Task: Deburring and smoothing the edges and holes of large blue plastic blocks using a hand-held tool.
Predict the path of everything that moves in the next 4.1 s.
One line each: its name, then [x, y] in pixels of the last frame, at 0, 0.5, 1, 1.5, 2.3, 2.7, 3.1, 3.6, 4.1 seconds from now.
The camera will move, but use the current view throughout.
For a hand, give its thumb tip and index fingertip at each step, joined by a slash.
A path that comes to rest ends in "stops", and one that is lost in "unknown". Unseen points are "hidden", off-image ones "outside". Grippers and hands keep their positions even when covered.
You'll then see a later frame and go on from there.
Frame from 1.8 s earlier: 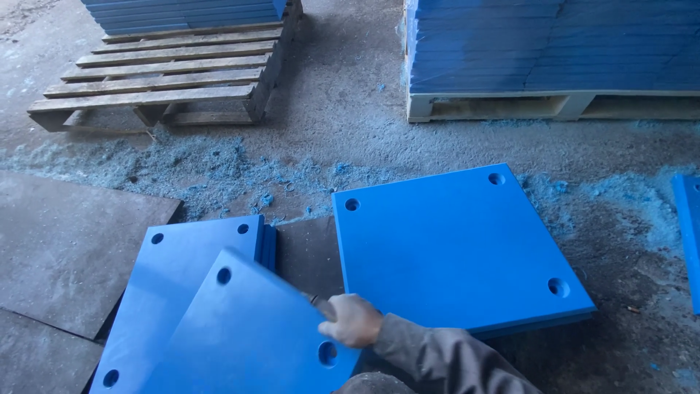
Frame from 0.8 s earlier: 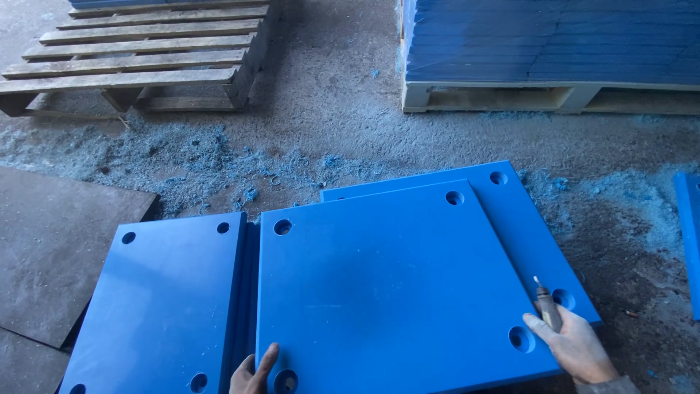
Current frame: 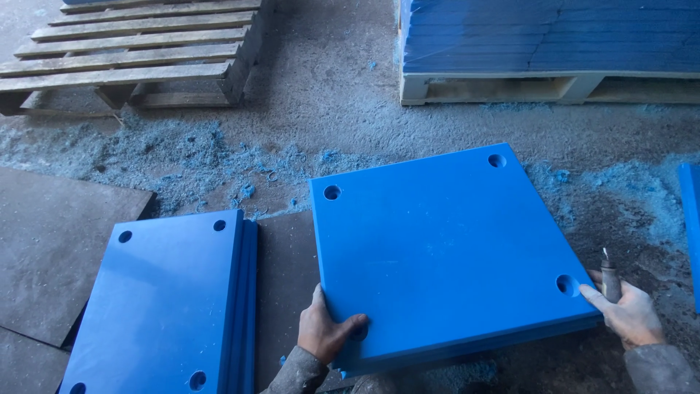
blue plastic block with four corner holes: [443, 246] [433, 237] [436, 228] [441, 229] [412, 255] stops
hand-held deburring tool: [610, 281] [617, 297] [608, 289] [651, 303] [596, 298] [587, 292] [597, 291] [588, 316] [572, 282]
left hand: [364, 315]/[329, 282] [358, 315]/[323, 275] [358, 298]/[322, 264] [351, 262]/[314, 241] [347, 273]/[304, 245] [345, 281]/[302, 252] [332, 288]/[298, 255] [328, 289]/[299, 255] [330, 293]/[301, 257]
right hand: [584, 287]/[597, 278] [587, 297]/[601, 312] [585, 292]/[595, 291] [632, 309]/[642, 306] [599, 308]/[598, 295] [589, 300]/[590, 285] [594, 295]/[597, 285] [597, 330]/[590, 312] [571, 278]/[570, 266]

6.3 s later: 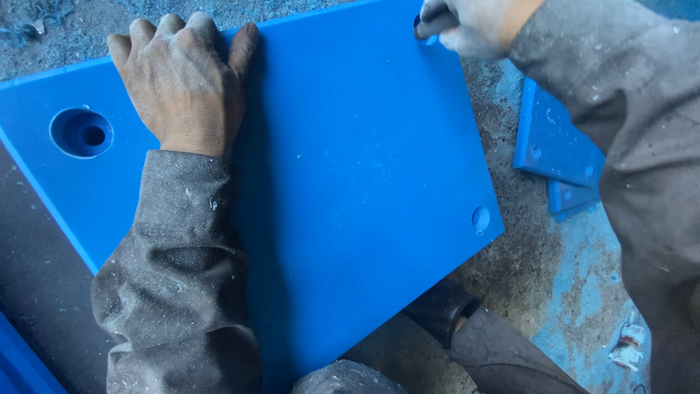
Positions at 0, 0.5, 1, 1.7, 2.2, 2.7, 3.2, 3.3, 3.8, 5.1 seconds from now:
hand-held deburring tool: [435, 24] outside [69, 90] [13, 80] outside outside [38, 199] outside [45, 82] outside
left hand: [249, 34]/[204, 51] [248, 45]/[207, 31] [288, 57]/[284, 57] [276, 61]/[278, 60] [284, 39]/[285, 34] [287, 87]/[287, 80] [303, 39]/[302, 30] [311, 32]/[308, 21] [323, 57]/[321, 45] [177, 330]/[105, 265]
right hand: [438, 32]/[425, 11] outside [103, 115]/[35, 53] [21, 112]/[25, 83] outside outside [79, 227]/[24, 185] [40, 224]/outside [67, 115]/[53, 65] outside

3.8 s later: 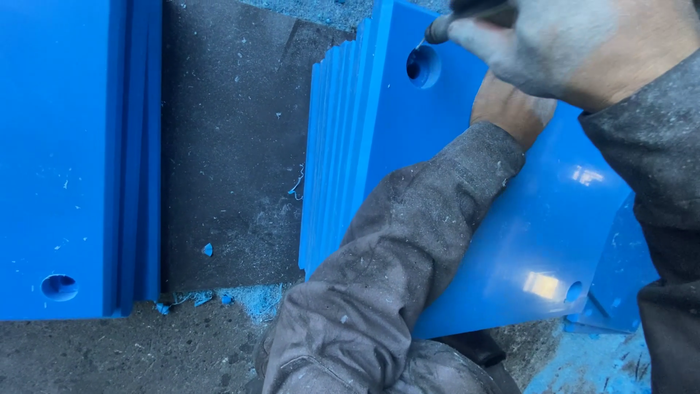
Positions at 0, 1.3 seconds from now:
hand-held deburring tool: [459, 19] [433, 379]
left hand: [553, 79]/[550, 69] [377, 232]/[338, 159]
right hand: [456, 46]/[470, 10] outside/[435, 361]

